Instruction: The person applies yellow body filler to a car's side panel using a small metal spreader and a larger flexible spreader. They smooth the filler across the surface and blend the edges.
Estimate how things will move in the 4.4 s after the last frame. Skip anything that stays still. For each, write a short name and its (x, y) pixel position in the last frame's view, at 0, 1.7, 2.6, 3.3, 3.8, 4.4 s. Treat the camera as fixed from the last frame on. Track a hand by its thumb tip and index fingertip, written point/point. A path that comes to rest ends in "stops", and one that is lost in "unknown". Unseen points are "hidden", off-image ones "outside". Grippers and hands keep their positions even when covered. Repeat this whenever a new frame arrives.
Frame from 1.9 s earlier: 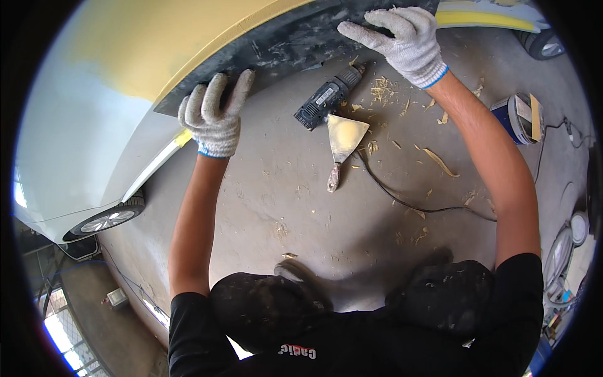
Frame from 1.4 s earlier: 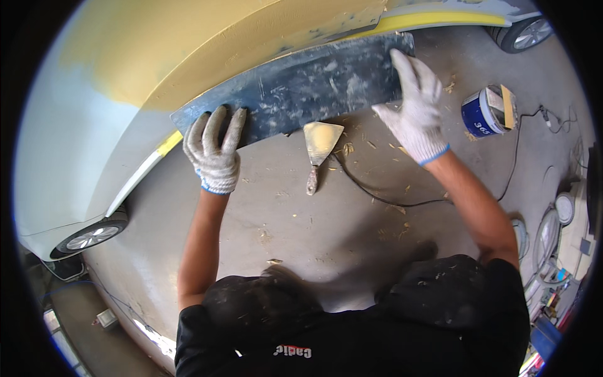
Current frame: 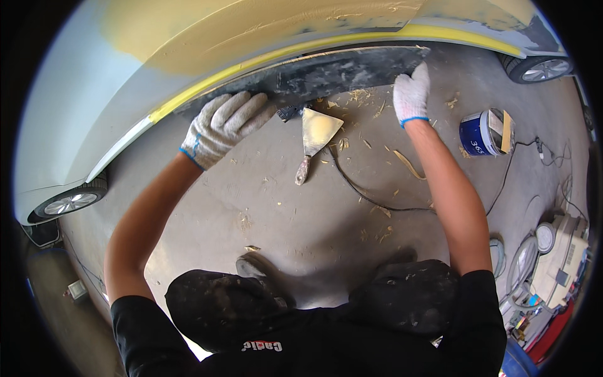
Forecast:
large dark flexible spreader: (306, 79) (318, 161) (206, 204) (244, 178) (333, 147) (367, 170)
small rectangular metal spreader: (507, 132) (507, 132) (507, 132) (507, 132) (432, 138) (423, 139)
left hand: (248, 116)/(275, 104) (240, 203)/(249, 186) (225, 217)/(225, 209) (257, 214)/(255, 207) (319, 196)/(320, 177) (393, 213)/(396, 212)
right hand: (396, 71)/(399, 56) (447, 105)/(452, 156) (467, 133)/(471, 126) (514, 131)/(513, 131) (454, 148)/(451, 139) (456, 147)/(450, 140)

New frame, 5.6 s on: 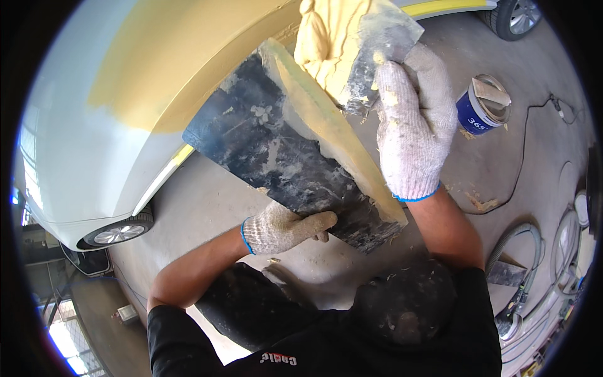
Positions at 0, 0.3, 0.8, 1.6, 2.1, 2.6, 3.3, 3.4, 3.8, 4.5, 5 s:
large dark flexible spreader: (294, 149) (282, 145) (283, 143) (260, 146) (272, 140) (273, 124) (298, 175) (288, 168) (259, 121) (283, 87) (278, 107)
small rectangular metal spreader: (358, 49) (350, 55) (349, 54) (393, 139) (408, 158) (513, 107) (503, 116) stops
left hand: (333, 219)/(335, 212) (331, 216)/(337, 204) (333, 213)/(340, 197) (316, 207)/(325, 184) (297, 198)/(303, 179) (303, 171)/(309, 165) (271, 195)/(288, 164) (270, 193)/(288, 167) (231, 161)/(247, 148) (246, 133)/(265, 115) (243, 149)/(255, 135)
right hand: (385, 71)/(389, 38) (365, 96)/(366, 73) (366, 103)/(373, 76) (414, 159)/(405, 146) (433, 176)/(425, 167) (524, 106)/(526, 103) (346, 195)/(340, 188) (343, 160)/(340, 166) (341, 104)/(341, 104) (359, 68)/(361, 67) (357, 89)/(356, 86)

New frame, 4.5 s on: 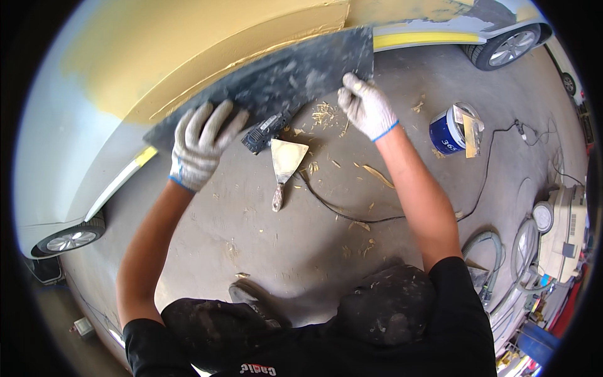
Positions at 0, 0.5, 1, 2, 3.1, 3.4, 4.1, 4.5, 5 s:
large dark flexible spreader: (267, 85) (260, 106) (249, 93) (243, 106) (255, 98) (254, 103) (237, 82) (231, 86) (232, 87)
left hand: (218, 132)/(244, 113) (212, 150)/(230, 135) (186, 143)/(211, 113) (193, 151)/(212, 131) (210, 137)/(227, 119) (204, 151)/(220, 132) (171, 146)/(189, 107) stops
right hand: (348, 77)/(350, 76) (345, 97)/(345, 95) (346, 77)/(350, 74) (329, 97)/(296, 79) (314, 86)/(287, 82) (323, 94)/(295, 87) (318, 62)/(288, 53) (317, 65)/(288, 55) (315, 67)/(287, 55)

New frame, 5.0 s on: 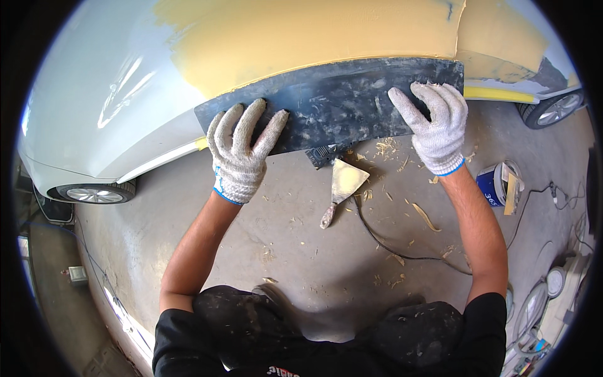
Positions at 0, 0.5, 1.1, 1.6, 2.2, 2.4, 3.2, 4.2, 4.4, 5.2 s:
large dark flexible spreader: (330, 106) (337, 98) (336, 97) (334, 110) (335, 119) (333, 104) (335, 100) (326, 98) (325, 98) (336, 134)
left hand: (247, 145)/(281, 114) (245, 144)/(280, 111) (243, 146)/(277, 110) (268, 136)/(290, 122) (252, 157)/(285, 127) (243, 154)/(279, 116) (245, 151)/(282, 113) (264, 129)/(290, 110) (249, 137)/(285, 111) (279, 162)/(301, 147)
right hand: (408, 109)/(391, 92) (412, 104)/(389, 91) (408, 99)/(385, 88) (386, 103)/(375, 101) (409, 120)/(386, 109) (411, 108)/(387, 94) (412, 99)/(391, 88) (419, 98)/(393, 85) (412, 93)/(395, 84) (390, 140)/(373, 131)

